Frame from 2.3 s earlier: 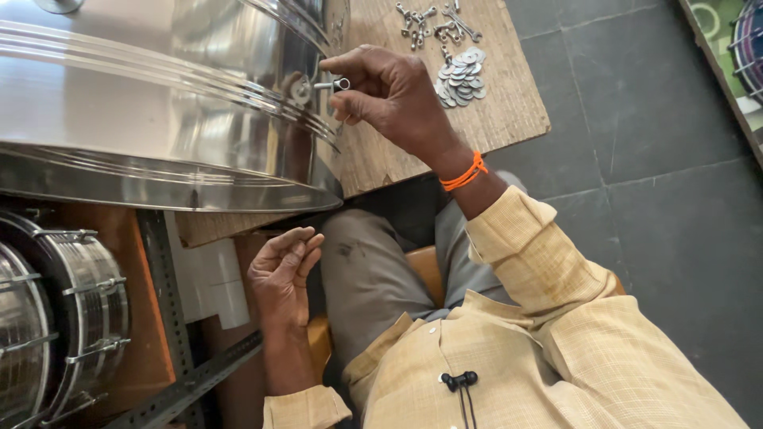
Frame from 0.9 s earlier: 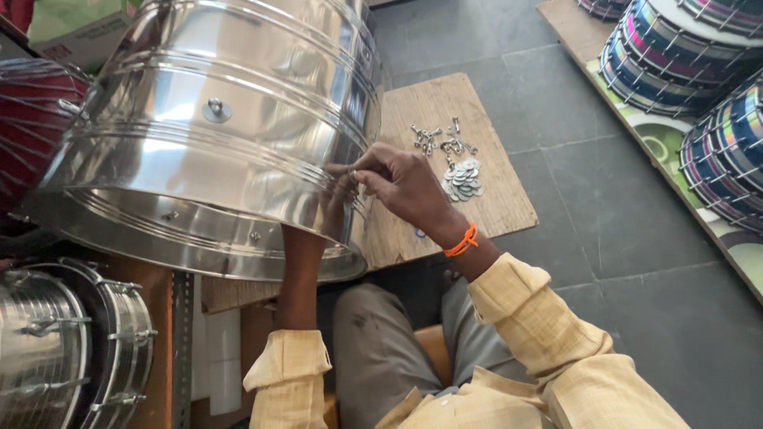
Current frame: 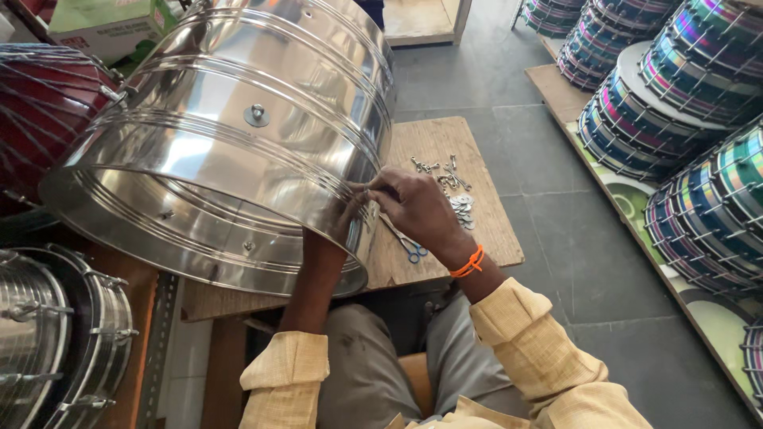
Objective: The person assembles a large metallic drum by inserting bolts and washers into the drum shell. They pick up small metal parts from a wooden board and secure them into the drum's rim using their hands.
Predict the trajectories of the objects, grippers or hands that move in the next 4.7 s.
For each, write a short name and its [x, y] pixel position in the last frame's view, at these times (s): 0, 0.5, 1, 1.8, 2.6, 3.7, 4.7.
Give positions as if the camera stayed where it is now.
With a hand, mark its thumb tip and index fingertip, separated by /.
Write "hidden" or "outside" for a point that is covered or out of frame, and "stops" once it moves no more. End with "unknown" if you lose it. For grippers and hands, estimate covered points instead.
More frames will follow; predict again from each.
large steel drum shell: [232, 143] [232, 143] [232, 143] [220, 200] [212, 220] [209, 209] [216, 158]
left hand: [357, 203]/[363, 189] [357, 198]/[360, 187] [352, 204]/[357, 185] [340, 205]/[342, 191] [345, 202]/[340, 190] [345, 200]/[342, 185] [340, 213]/[341, 189]
right hand: [371, 194]/[374, 188] [371, 193]/[370, 187] [368, 191]/[381, 191] [353, 193]/[359, 186] [354, 192]/[360, 192] [351, 192]/[359, 190] [364, 175]/[361, 167]

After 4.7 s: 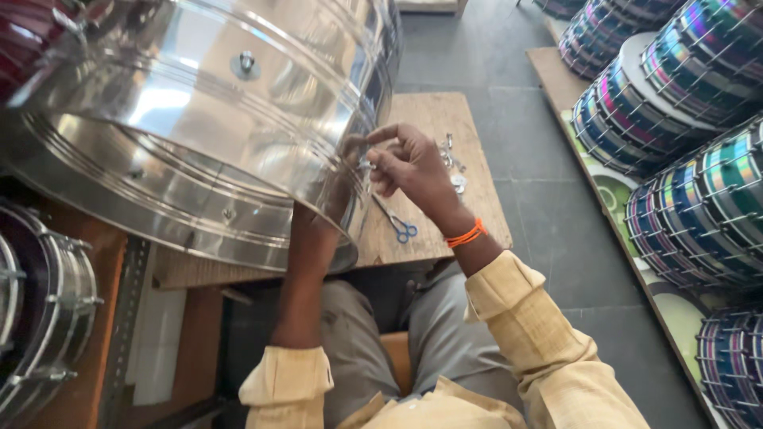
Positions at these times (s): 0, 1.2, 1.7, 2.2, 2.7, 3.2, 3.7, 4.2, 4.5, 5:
large steel drum shell: [215, 107] [208, 117] [212, 125] [208, 125] [205, 124] [214, 111] [265, 99] [268, 98] [278, 104] [278, 98]
steel eye bolt: [368, 164] [370, 160] [367, 159] [363, 163] [365, 156] [358, 223] stops
left hand: [341, 191]/[344, 165] [358, 216]/[355, 169] [357, 218]/[353, 162] [353, 219]/[348, 163] [356, 217]/[353, 163] [369, 222]/[352, 233] [315, 183]/[308, 168] [348, 197]/[335, 175] [364, 222]/[351, 207] [339, 209]/[335, 199]
right hand: [373, 154]/[371, 144] [376, 174]/[378, 154] [365, 165]/[373, 175] [373, 168]/[376, 157] [363, 154]/[370, 167] [407, 246]/[404, 248] [345, 301]/[380, 243] [344, 276]/[364, 243] [398, 245]/[396, 232] [418, 228]/[423, 221]

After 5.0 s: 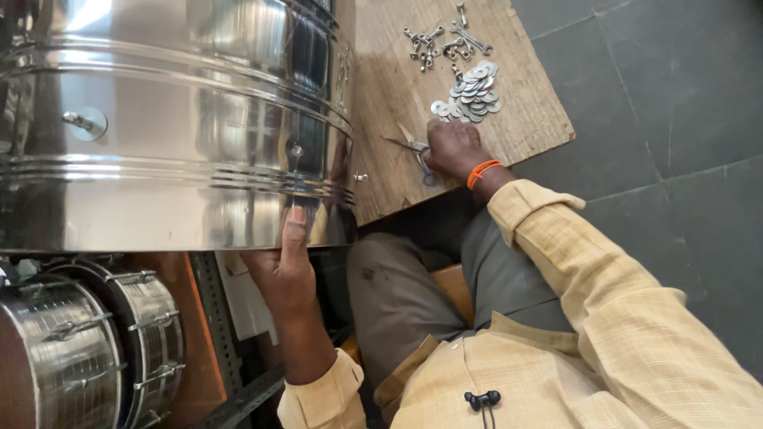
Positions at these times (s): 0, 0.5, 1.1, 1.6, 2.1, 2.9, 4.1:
large steel drum shell: [173, 119] [162, 119] [146, 145] [139, 147] [137, 145] [147, 134] [139, 139]
blue-handled scissors: [415, 148] [413, 161] [361, 150] [324, 145] [305, 171] [312, 148] [363, 158]
left hand: [294, 213]/[288, 202] [289, 210]/[291, 204] [280, 214]/[289, 235] [280, 216]/[287, 228] [284, 213]/[277, 197] [294, 229]/[278, 207] [283, 218]/[278, 205]
right hand: [433, 150]/[437, 139] [426, 174]/[430, 158] [381, 165]/[361, 143] [337, 155]/[322, 142] [336, 200]/[316, 168] [329, 140]/[322, 135] [407, 173]/[388, 153]

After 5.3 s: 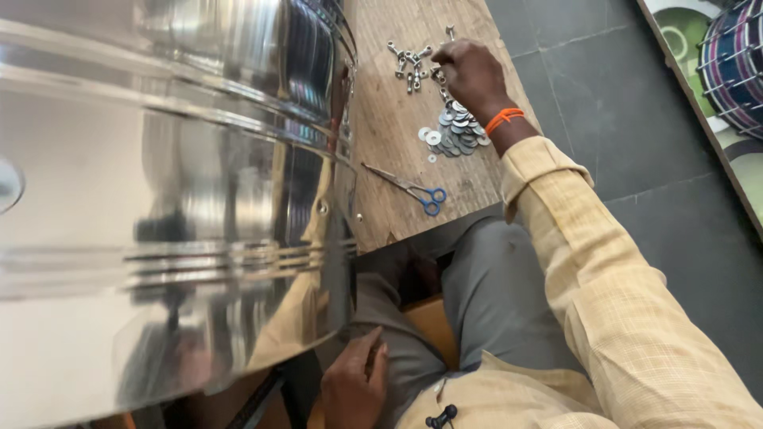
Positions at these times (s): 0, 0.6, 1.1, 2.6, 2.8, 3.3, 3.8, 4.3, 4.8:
steel eye bolt: hidden hidden [406, 269] [416, 335] [418, 328] [418, 332] [418, 336] [453, 283] hidden
left hand: [379, 347]/[374, 326] [378, 354]/[370, 329] [400, 312]/[384, 282] [418, 339]/[413, 329] [420, 338]/[415, 329] [419, 340]/[413, 332] [417, 339]/[416, 331] [394, 330]/[402, 321] [378, 324]/[393, 337]
right hand: [447, 61]/[438, 56] [429, 48]/[426, 43] [420, 260]/[415, 257] [430, 336]/[428, 327] [426, 320]/[427, 317] [427, 330]/[428, 326] [430, 341]/[430, 331] [456, 286]/[455, 281] [448, 153]/[445, 146]

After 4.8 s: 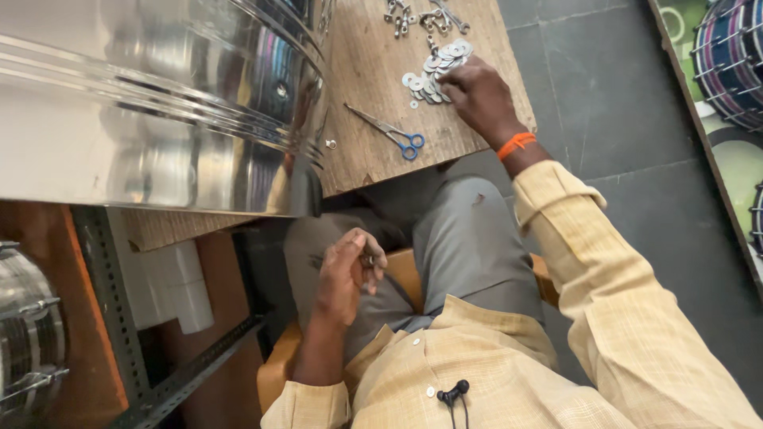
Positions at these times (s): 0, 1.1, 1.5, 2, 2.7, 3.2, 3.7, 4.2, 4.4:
steel eye bolt: hidden hidden [386, 237] [377, 236] [294, 99] [306, 92] [312, 102] [315, 107] [315, 110]
flat metal washer: hidden [377, 235] [367, 234] [380, 234] [276, 104] [298, 94] [302, 104] hidden hidden
left hand: [361, 239]/[374, 252] [368, 239]/[370, 244] [360, 239]/[363, 243] [363, 247]/[370, 243] [274, 284]/[272, 266] [242, 195]/[237, 182] [267, 151]/[262, 127] [305, 114]/[306, 95] [309, 110]/[307, 91]
right hand: [444, 88]/[442, 80] [407, 235]/[386, 215] [399, 245]/[403, 233] [386, 232]/[386, 224] [312, 102]/[312, 88] [314, 98]/[318, 86] [321, 109]/[326, 93] stops

